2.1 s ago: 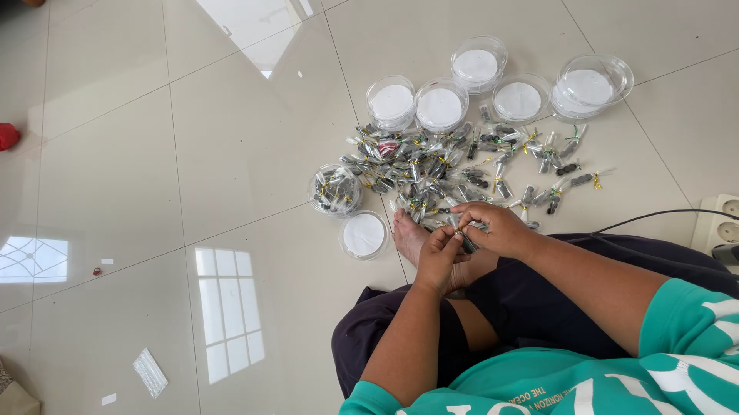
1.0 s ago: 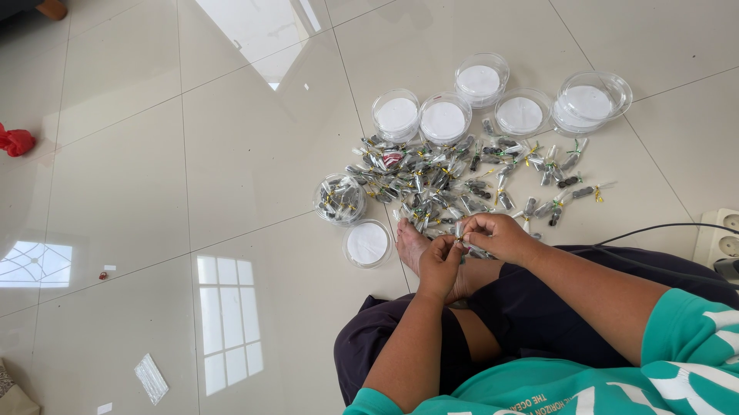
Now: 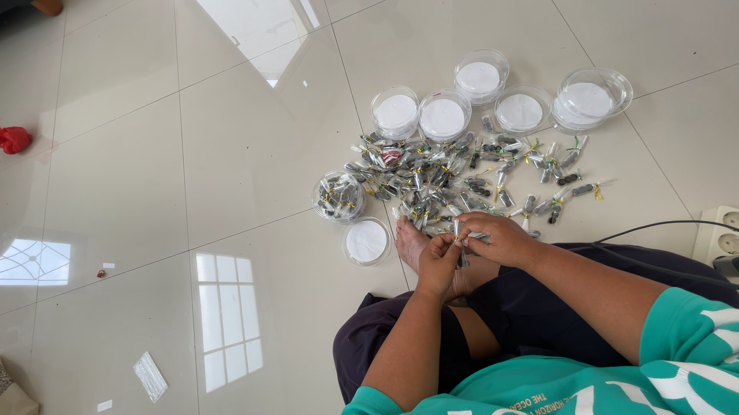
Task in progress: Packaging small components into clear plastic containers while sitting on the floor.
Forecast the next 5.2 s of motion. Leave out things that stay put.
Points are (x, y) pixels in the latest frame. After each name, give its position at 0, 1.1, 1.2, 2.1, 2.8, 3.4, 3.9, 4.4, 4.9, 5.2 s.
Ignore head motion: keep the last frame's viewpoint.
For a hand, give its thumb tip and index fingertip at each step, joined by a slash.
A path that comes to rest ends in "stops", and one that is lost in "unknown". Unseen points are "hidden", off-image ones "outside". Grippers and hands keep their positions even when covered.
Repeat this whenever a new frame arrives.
small clear packet with gold twist tie: (458, 241) (460, 238) (459, 239) (462, 244) (456, 230) (456, 228) (459, 226) (462, 232) (461, 239) (462, 244)
left hand: (459, 243)/(460, 241) (462, 248)/(461, 244) (462, 246)/(461, 244) (457, 240)/(459, 243) (452, 234)/(451, 229) (457, 234)/(456, 226) (457, 233)/(456, 228) (459, 229)/(459, 227) (456, 231)/(458, 236) (457, 237)/(459, 240)
right hand: (467, 238)/(462, 236) (466, 234)/(466, 236) (464, 241)/(465, 238) (467, 242)/(462, 240) (466, 226)/(459, 219) (465, 215)/(463, 222) (462, 229)/(460, 223) (467, 226)/(464, 224) (468, 236)/(463, 229) (467, 239)/(463, 235)

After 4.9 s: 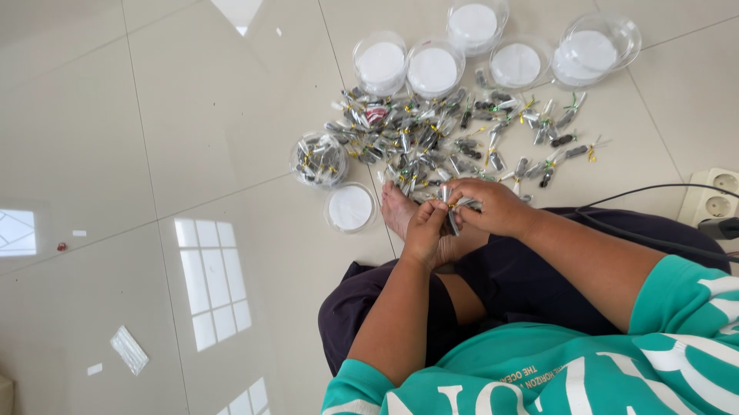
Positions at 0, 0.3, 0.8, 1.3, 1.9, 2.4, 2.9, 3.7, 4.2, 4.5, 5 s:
left hand: (444, 203)/(447, 208) (445, 209)/(448, 211) (447, 210)/(449, 211) (447, 211)/(451, 211) (446, 210)/(449, 211) (444, 209)/(448, 208) (445, 209)/(447, 208) (451, 213)/(453, 209) (452, 214)/(451, 209) stops
right hand: (457, 207)/(452, 201) (455, 211)/(451, 207) (456, 210)/(456, 211) (455, 211)/(459, 212) (453, 208)/(450, 213) (459, 208)/(449, 210) (457, 210)/(455, 209) (457, 207)/(457, 207) (457, 208)/(458, 207) (455, 207)/(455, 207) (457, 207)/(459, 215)

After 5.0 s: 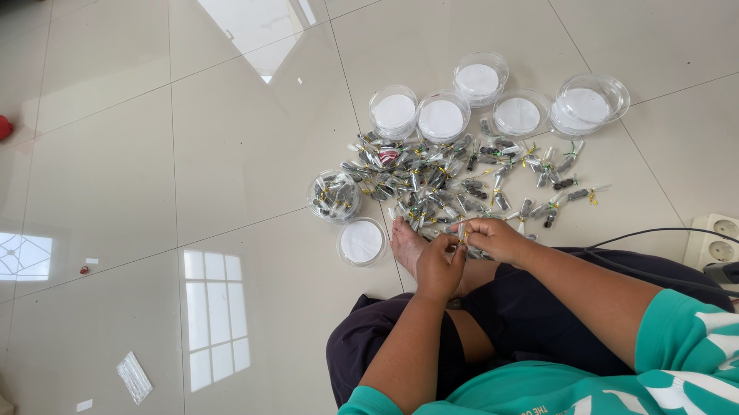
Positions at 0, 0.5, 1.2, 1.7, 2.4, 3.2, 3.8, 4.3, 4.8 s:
right hand: (465, 240)/(467, 247) (465, 239)/(461, 241) (465, 240)/(458, 237) (465, 238)/(460, 239) (465, 235)/(464, 234) (464, 234)/(465, 232) (470, 236)/(478, 246) (468, 239)/(471, 244) (465, 240)/(462, 240)

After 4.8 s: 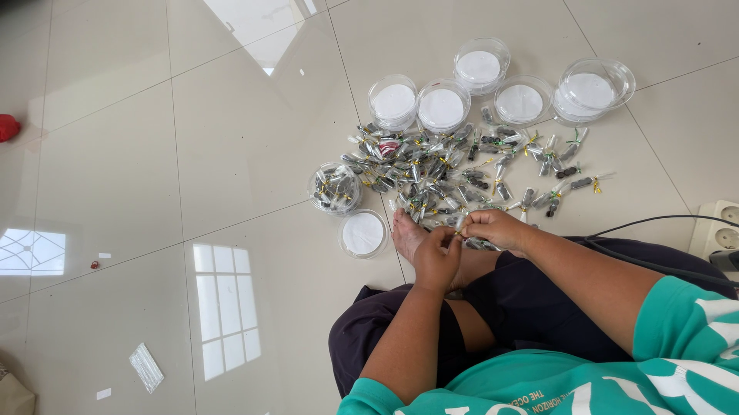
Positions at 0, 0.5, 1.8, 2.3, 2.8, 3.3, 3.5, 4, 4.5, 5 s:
small clear packet with gold twist tie: (462, 231) (369, 240) (379, 263) stops
small clear packet with pink twist tie: hidden hidden hidden (442, 217) (479, 283) (492, 314) (485, 312) (473, 299) (469, 301) (470, 306)
left hand: (460, 240)/(455, 234) (380, 230)/(363, 233) (405, 232)/(391, 227) (436, 247)/(427, 232) (473, 311)/(471, 288) (486, 322)/(503, 325) (481, 317)/(494, 309) (475, 308)/(469, 308) (471, 305)/(465, 300) (470, 302)/(471, 303)
right hand: (465, 232)/(462, 232) (471, 228)/(471, 221) (475, 214)/(467, 206) (445, 223)/(451, 215) (485, 296)/(477, 290) (499, 313)/(493, 319) (491, 316)/(492, 315) (483, 304)/(488, 307) (476, 302)/(475, 300) (478, 306)/(473, 303)

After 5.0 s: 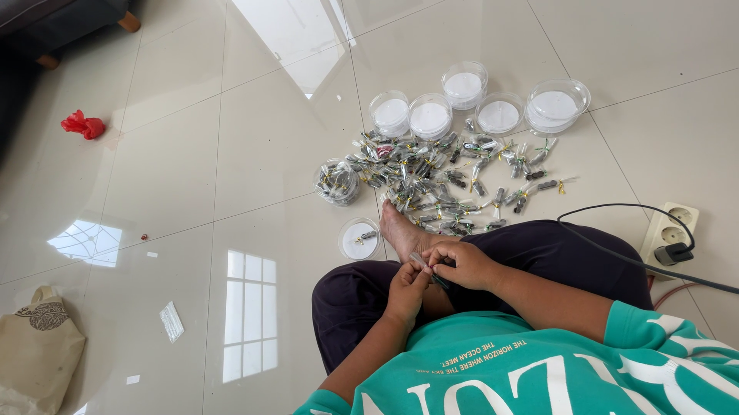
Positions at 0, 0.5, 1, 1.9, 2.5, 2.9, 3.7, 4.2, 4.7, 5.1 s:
small clear packet with pink twist tie: (428, 271) (426, 270) (426, 258) (449, 128) (446, 142) (444, 145) (446, 144) (445, 140) (440, 158) (439, 160)
left hand: (429, 268)/(430, 269) (427, 268)/(431, 270) (425, 257)/(429, 258) (445, 136)/(448, 128) (439, 151)/(440, 144) (442, 154)/(441, 142) (441, 154)/(439, 142) (438, 156)/(438, 141) (432, 158)/(440, 137) (440, 174)/(447, 138)
right hand: (434, 271)/(432, 269) (434, 271)/(428, 267) (433, 260)/(428, 254) (459, 132)/(454, 113) (453, 136)/(454, 139) (466, 139)/(458, 147) (473, 140)/(467, 136) (451, 149)/(448, 143) (445, 150)/(447, 146) (442, 155)/(450, 151)

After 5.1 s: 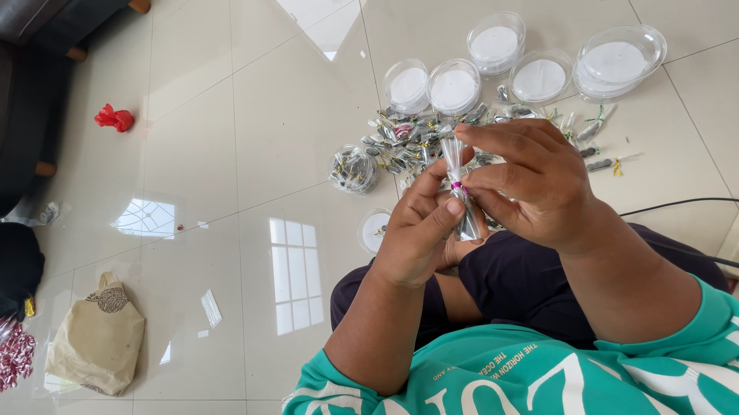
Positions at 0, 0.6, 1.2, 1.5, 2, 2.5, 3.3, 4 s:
small clear packet with pink twist tie: (458, 189) (456, 189) (451, 192) (447, 185) (448, 183) (443, 183) (445, 187) (451, 183)
left hand: (460, 207)/(469, 156) (458, 202)/(468, 155) (456, 197)/(446, 179) (465, 195)/(451, 183) (444, 193)/(450, 178) (433, 188)/(440, 178) (433, 187)/(441, 184) (442, 197)/(443, 187)
right hand: (463, 182)/(471, 182) (455, 183)/(466, 187) (465, 185)/(467, 184) (453, 186)/(457, 184) (460, 184)/(464, 186) (453, 187)/(453, 176) (460, 195)/(451, 178) (450, 197)/(453, 188)

